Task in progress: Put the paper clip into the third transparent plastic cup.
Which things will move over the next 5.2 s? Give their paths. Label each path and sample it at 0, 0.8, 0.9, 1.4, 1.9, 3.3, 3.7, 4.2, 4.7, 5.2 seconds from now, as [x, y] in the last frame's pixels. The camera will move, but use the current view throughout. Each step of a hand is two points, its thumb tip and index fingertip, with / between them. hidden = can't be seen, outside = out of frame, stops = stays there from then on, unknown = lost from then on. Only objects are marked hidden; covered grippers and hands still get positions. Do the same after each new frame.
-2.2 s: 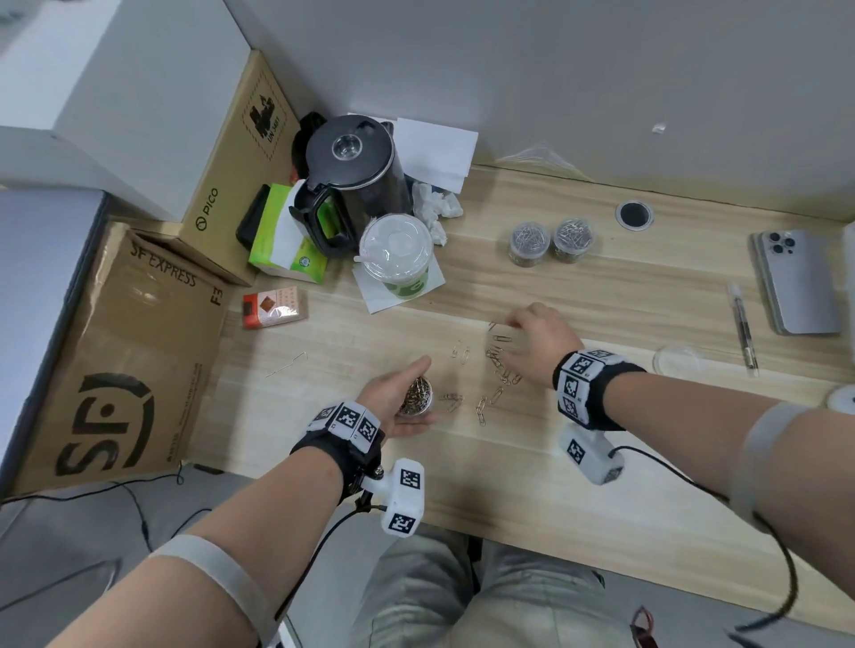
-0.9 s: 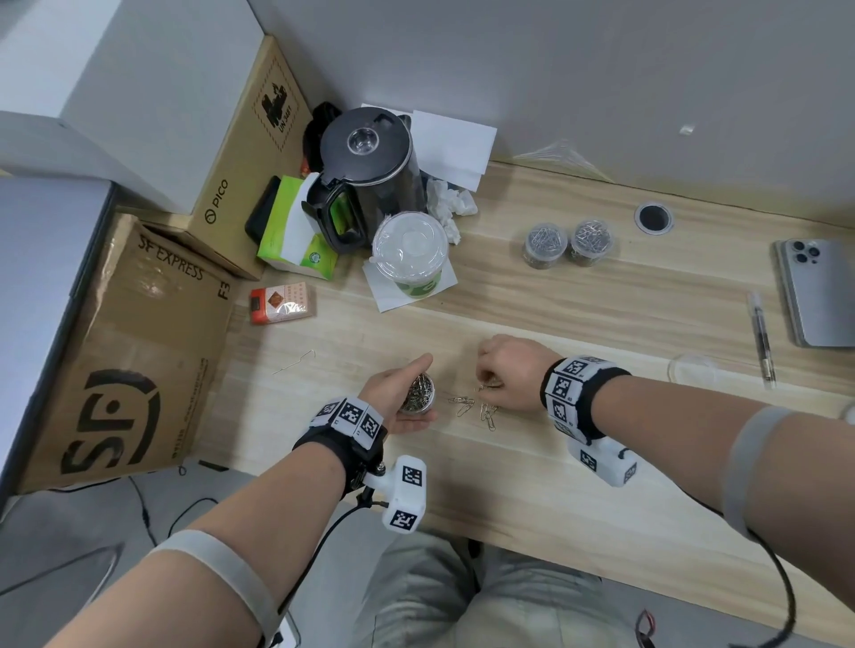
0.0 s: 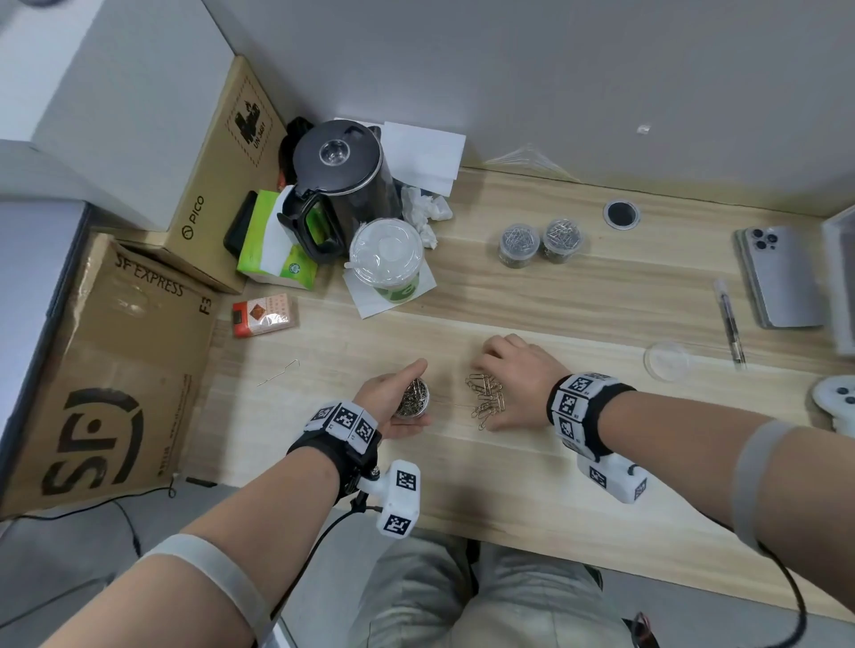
small clear plastic cup of paper clips: [414, 398] [422, 401] [424, 400] [455, 406] [452, 392] [429, 405] [428, 404] [435, 399] [439, 397] [443, 396]
bunch of silver paper clips: [485, 394] [481, 399] [479, 400] [485, 404] [490, 408] [497, 400] [495, 400] [502, 404] [494, 406] [492, 407]
left hand: [430, 362]/[421, 382] [439, 364]/[428, 383] [440, 364]/[430, 385] [476, 370]/[471, 402] [468, 354]/[465, 386] [445, 364]/[437, 391] [444, 365]/[436, 393] [451, 360]/[442, 387] [455, 357]/[447, 384] [458, 357]/[450, 384]
right hand: [485, 426]/[475, 373] [480, 418]/[469, 385] [476, 417]/[465, 388] [485, 403]/[474, 399] [489, 386]/[478, 387] [496, 397]/[479, 368] [494, 406]/[489, 402] [505, 421]/[496, 400] [502, 412]/[495, 402] [501, 413]/[501, 407]

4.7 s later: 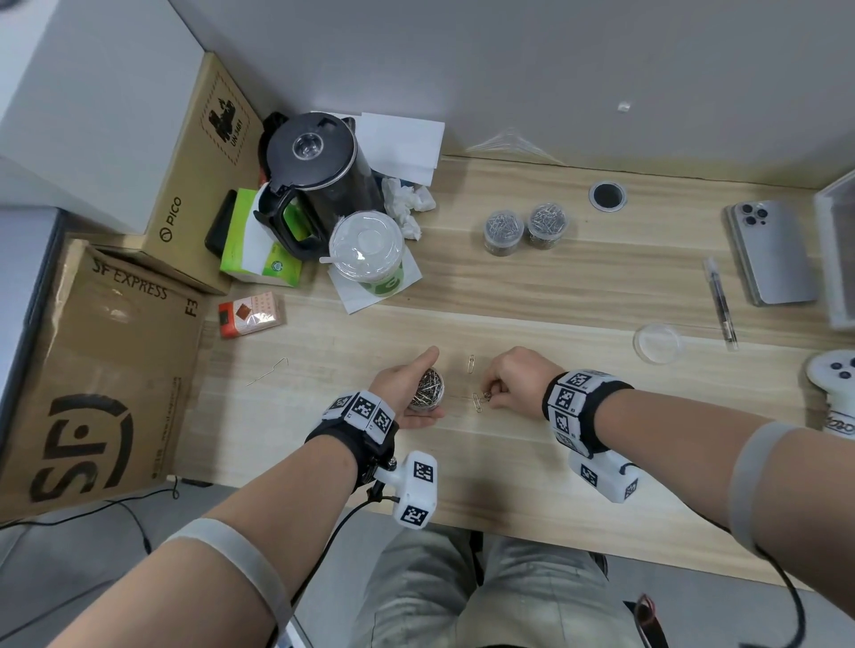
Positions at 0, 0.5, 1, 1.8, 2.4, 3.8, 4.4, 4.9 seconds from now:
left hand: [441, 349]/[435, 376] [444, 348]/[438, 375] [446, 348]/[441, 376] [445, 350]/[439, 377] [430, 338]/[457, 369] [440, 342]/[435, 366] stops
right hand: [491, 401]/[484, 392] [490, 403]/[490, 397] [499, 401]/[500, 404] [499, 398]/[495, 400] [429, 382]/[426, 380] [496, 396]/[474, 400] [494, 367]/[489, 373] [491, 403]/[486, 398]

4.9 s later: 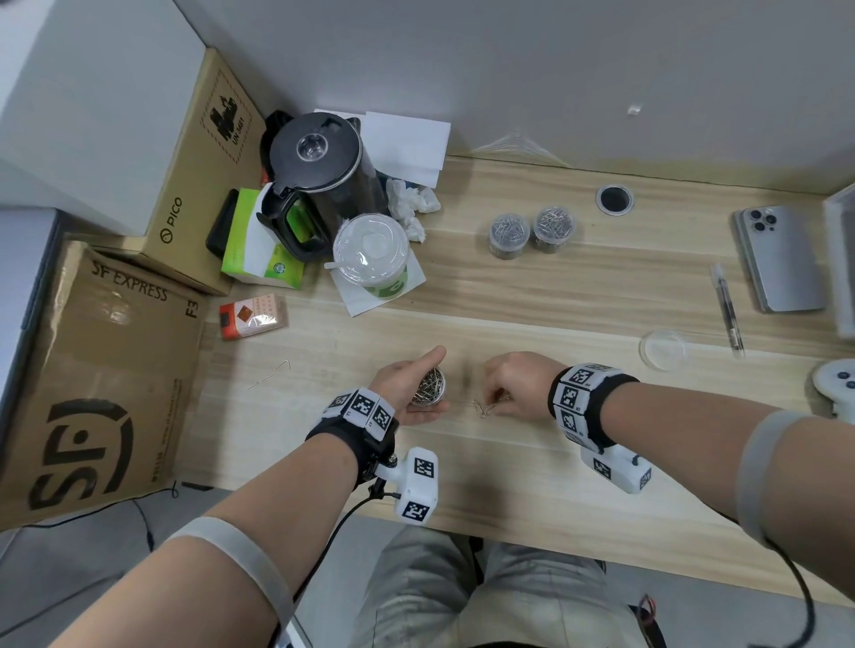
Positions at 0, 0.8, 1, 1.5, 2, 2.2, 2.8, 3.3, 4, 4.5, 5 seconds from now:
small clear plastic cup of paper clips: [429, 386] [429, 388] [428, 387] [420, 387] [420, 385] [422, 384] [427, 388] [427, 388] [459, 384] [435, 375] [415, 367]
bunch of silver paper clips: [486, 406] [494, 404] [496, 408] [483, 410] [481, 409] [482, 408] [480, 408] [473, 395] [462, 373] hidden hidden
left hand: [448, 349]/[439, 370] [448, 349]/[439, 370] [446, 351]/[438, 371] [437, 349]/[429, 371] [438, 345]/[430, 368] [440, 345]/[431, 368] [444, 349]/[436, 371] [439, 344]/[435, 372] [460, 357]/[478, 375] [451, 335]/[450, 364] [405, 329]/[420, 354]
right hand: [495, 409]/[490, 404] [521, 398]/[513, 404] [508, 398]/[499, 403] [492, 401]/[480, 408] [488, 422]/[469, 409] [487, 414]/[479, 409] [493, 411]/[492, 408] [500, 411]/[496, 417] [470, 380]/[468, 379] [479, 341]/[477, 337] [470, 349]/[445, 341]

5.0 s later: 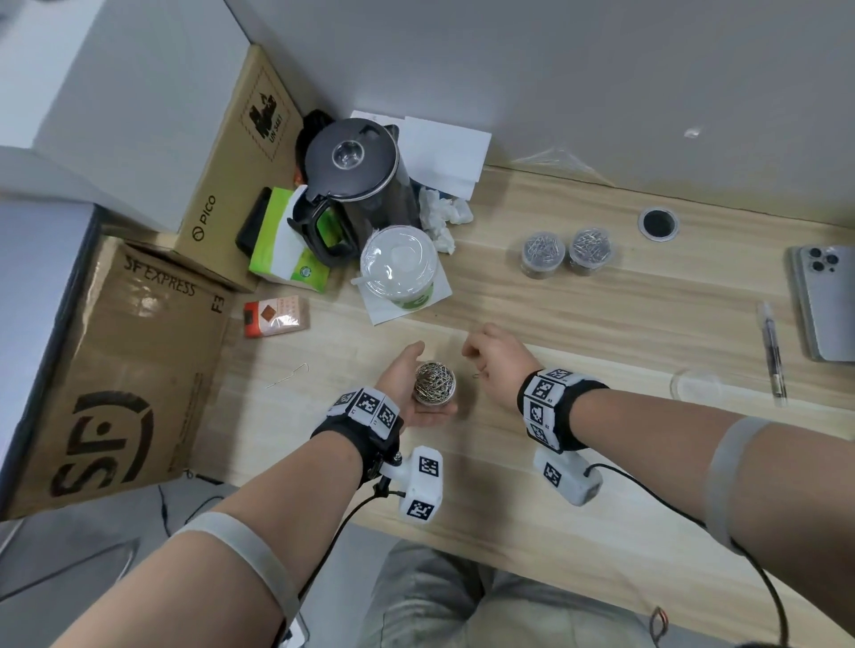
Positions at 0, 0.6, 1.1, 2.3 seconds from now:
small clear plastic cup of paper clips: [433, 383] [523, 374] [544, 379] [548, 383]
round clear plastic lid: [697, 387] [697, 387] hidden [555, 381]
left hand: [426, 344]/[439, 371] [540, 338]/[545, 365] [541, 351]/[554, 373] [543, 361]/[570, 371]
right hand: [491, 370]/[466, 358] [547, 357]/[539, 342] [668, 394]/[696, 374] [543, 404]/[561, 364]

